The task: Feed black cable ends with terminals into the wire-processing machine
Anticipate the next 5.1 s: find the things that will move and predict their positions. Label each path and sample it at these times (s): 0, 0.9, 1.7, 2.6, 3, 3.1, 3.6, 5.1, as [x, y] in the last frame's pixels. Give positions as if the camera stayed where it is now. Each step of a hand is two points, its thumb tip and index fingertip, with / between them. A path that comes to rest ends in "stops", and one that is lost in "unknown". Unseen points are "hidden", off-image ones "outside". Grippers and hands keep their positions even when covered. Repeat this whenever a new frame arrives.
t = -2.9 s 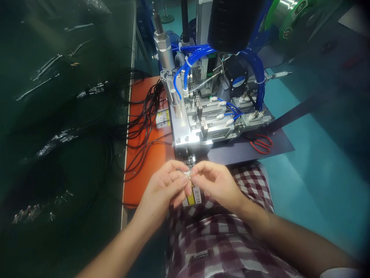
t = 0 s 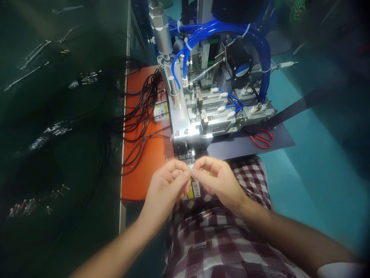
black cable with exposed colored wire ends: [191, 172] [192, 174] [193, 173] [193, 175] [193, 175] [194, 175] [193, 167] [193, 151]
left hand: [191, 170]/[188, 176] [192, 171]/[188, 178] [193, 172]/[191, 179] [191, 173]/[190, 180] [193, 173]/[191, 180] [194, 173]/[191, 181] [195, 170]/[192, 177] [184, 158]/[192, 153]
right hand: [191, 173]/[196, 174] [193, 174]/[197, 175] [194, 175]/[198, 176] [193, 177]/[198, 178] [196, 171]/[201, 179] [197, 169]/[203, 179] [195, 166]/[201, 173] [196, 147]/[200, 155]

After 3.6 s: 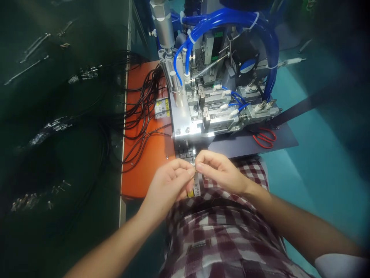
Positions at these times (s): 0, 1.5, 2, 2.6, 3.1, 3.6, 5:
black cable with exposed colored wire ends: [194, 166] [193, 150] stops
left hand: [196, 169]/[193, 176] [185, 156]/[192, 152] [183, 158]/[192, 151] stops
right hand: [196, 165]/[202, 173] [197, 146]/[201, 154] [197, 146]/[201, 153] [198, 147]/[201, 153] [200, 143]/[200, 154] [197, 145]/[200, 152] [197, 152]/[200, 156]

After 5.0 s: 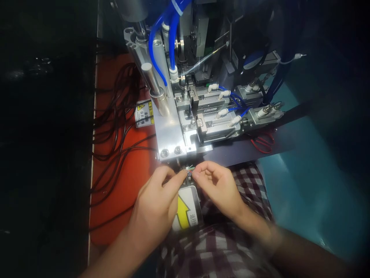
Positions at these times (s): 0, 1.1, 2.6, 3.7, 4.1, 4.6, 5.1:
right hand: [193, 173]/[197, 178] [194, 170]/[198, 174] [195, 172]/[195, 174] [195, 170]/[197, 172] [194, 171]/[195, 172] [193, 169]/[193, 174] [198, 167]/[197, 170]

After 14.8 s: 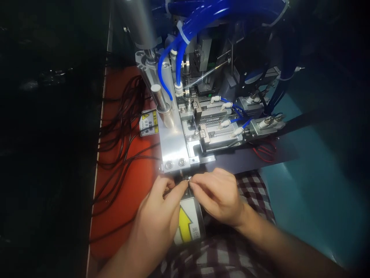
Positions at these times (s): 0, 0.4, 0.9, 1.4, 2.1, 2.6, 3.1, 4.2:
right hand: [195, 184]/[192, 187] [199, 180]/[198, 181] [194, 177]/[198, 184] [197, 184]/[195, 188] [195, 185]/[197, 184] [201, 183]/[200, 184] [193, 184]/[190, 178] [196, 185]/[193, 185]

